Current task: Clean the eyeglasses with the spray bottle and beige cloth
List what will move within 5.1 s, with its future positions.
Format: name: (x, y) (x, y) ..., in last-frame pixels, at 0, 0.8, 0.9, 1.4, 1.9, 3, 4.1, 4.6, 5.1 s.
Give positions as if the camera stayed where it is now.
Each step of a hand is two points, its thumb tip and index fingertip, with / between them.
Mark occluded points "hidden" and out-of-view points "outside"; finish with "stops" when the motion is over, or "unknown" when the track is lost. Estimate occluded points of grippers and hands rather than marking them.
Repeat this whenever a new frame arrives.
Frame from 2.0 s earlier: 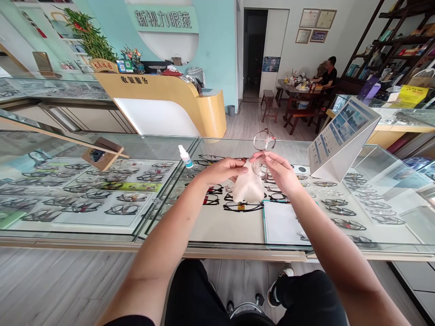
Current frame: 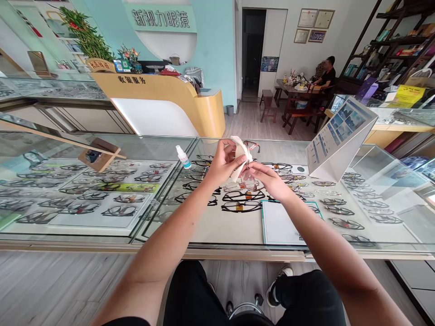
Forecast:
reddish-brown thin-framed eyeglasses: (249, 161) (248, 164) (248, 164) (250, 168) (248, 164) (251, 166) (251, 163) (248, 164) (262, 153)
beige cleaning cloth: (240, 158) (238, 167) (238, 167) (243, 164) (244, 167) (244, 163) (245, 163) (243, 168) (240, 162)
left hand: (247, 157)/(235, 147) (249, 158)/(245, 155) (249, 158)/(248, 158) (253, 163)/(251, 166) (249, 156)/(247, 163) (252, 164)/(251, 155) (242, 152)/(242, 162) (253, 160)/(245, 161) (235, 147)/(233, 163)
right hand: (248, 168)/(242, 175) (249, 169)/(245, 175) (249, 169)/(246, 176) (249, 170)/(247, 178) (246, 171)/(245, 179) (252, 166)/(249, 178) (251, 168)/(251, 177) (247, 172)/(246, 182) (265, 155)/(255, 165)

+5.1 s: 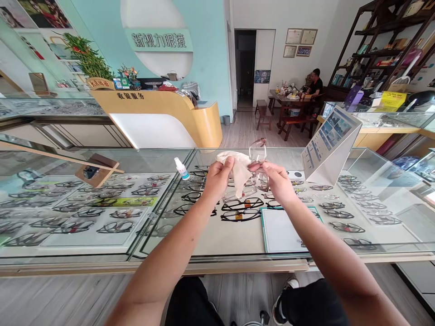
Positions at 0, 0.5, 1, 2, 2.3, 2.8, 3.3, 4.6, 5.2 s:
beige cleaning cloth: (238, 170) (251, 190) (251, 190) (250, 187) (250, 188) (250, 190) (251, 189) (252, 181) (252, 192)
left hand: (232, 156)/(231, 172) (255, 173)/(245, 186) (256, 174)/(250, 184) (262, 190)/(254, 184) unknown
right hand: (262, 163)/(252, 173) (257, 166)/(245, 171) (253, 170)/(239, 172) (256, 165)/(244, 167) (257, 163)/(245, 167) (254, 166)/(239, 168) (258, 163)/(244, 167) (258, 165)/(243, 169) (255, 169)/(242, 172)

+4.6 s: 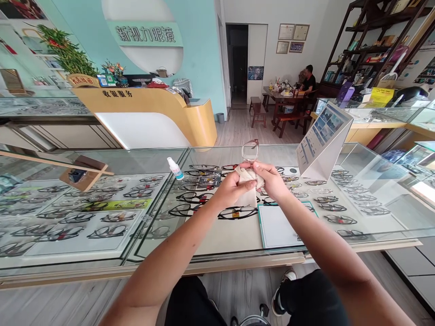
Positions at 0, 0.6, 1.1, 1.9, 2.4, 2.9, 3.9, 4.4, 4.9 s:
reddish-brown thin-framed eyeglasses: (250, 158) (252, 159) (264, 150) (246, 163) (243, 169) (237, 168) (243, 155) stops
beige cleaning cloth: (248, 179) (248, 190) (242, 178) (218, 168) (228, 174) (219, 174) (215, 169) stops
left hand: (259, 183)/(259, 172) (248, 169)/(249, 178) (241, 165)/(241, 168) (224, 162)/(223, 162) (250, 178)/(238, 154) (247, 176)/(228, 156) (238, 165)/(215, 147) (235, 162)/(214, 143) (235, 162)/(213, 145)
right hand: (253, 163)/(238, 167) (250, 167)/(238, 170) (264, 153)/(254, 161) (255, 165)/(252, 177) (253, 175)/(254, 187) (259, 167)/(254, 160) (254, 166)/(268, 142) stops

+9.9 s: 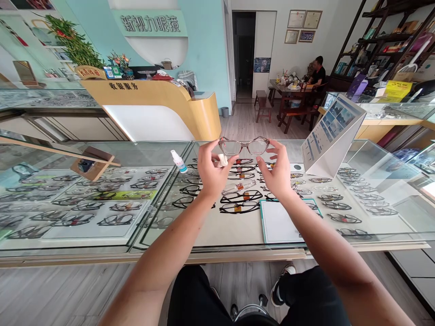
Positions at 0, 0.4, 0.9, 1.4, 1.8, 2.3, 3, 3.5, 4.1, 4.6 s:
reddish-brown thin-framed eyeglasses: (244, 147) (245, 148) (243, 145) (244, 147) (245, 148) (244, 148) (242, 150) (243, 156) (244, 160) (251, 153)
beige cleaning cloth: (222, 160) (224, 163) (222, 159) (223, 160) (225, 163) (226, 164) (226, 162) (235, 168) (236, 171) (232, 168)
left hand: (238, 156)/(218, 141) (240, 157)/(219, 141) (237, 154)/(218, 139) (239, 156)/(219, 140) (239, 158)/(218, 140) (241, 159)/(221, 140) (241, 157)/(221, 140) (247, 164)/(234, 147) (249, 171)/(236, 149) (243, 162)/(234, 157)
right hand: (259, 159)/(267, 140) (259, 158)/(264, 142) (262, 157)/(266, 140) (265, 152)/(268, 141) (268, 156)/(271, 142) (275, 151)/(269, 149) (270, 152)/(266, 147) (258, 159)/(254, 161) (257, 161)/(254, 167) (261, 155)/(257, 159)

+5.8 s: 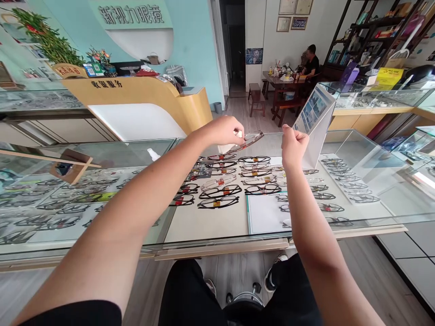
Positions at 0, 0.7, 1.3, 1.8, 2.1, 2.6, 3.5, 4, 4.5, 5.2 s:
reddish-brown thin-framed eyeglasses: (247, 143) (253, 151) (254, 151) (253, 157) (253, 157) (253, 157) (253, 157) (253, 157) (253, 157) hidden
beige cleaning cloth: (228, 146) (241, 149) (228, 132) (194, 186) (160, 220) (137, 220) (127, 222) stops
black-framed eyeglasses: (220, 192) (220, 192) (220, 192) (220, 192) (220, 192) (220, 192) (220, 192) (227, 190) (230, 176) (229, 153)
left hand: (242, 144)/(240, 143) (251, 153)/(253, 148) (250, 149)/(249, 146) (213, 178)/(206, 179) (187, 204)/(174, 205) (154, 200)/(143, 200) (224, 196)/(223, 192) (220, 198)/(222, 199) (231, 178)/(223, 177) (231, 155)/(230, 158)
right hand: (286, 117)/(293, 143) (268, 129)/(280, 147) (264, 131)/(277, 147) (263, 134)/(276, 148) (265, 136)/(277, 149) (264, 137)/(276, 150) (261, 137)/(274, 150) (259, 138)/(272, 151) (252, 141)/(266, 153) (227, 158)/(237, 166)

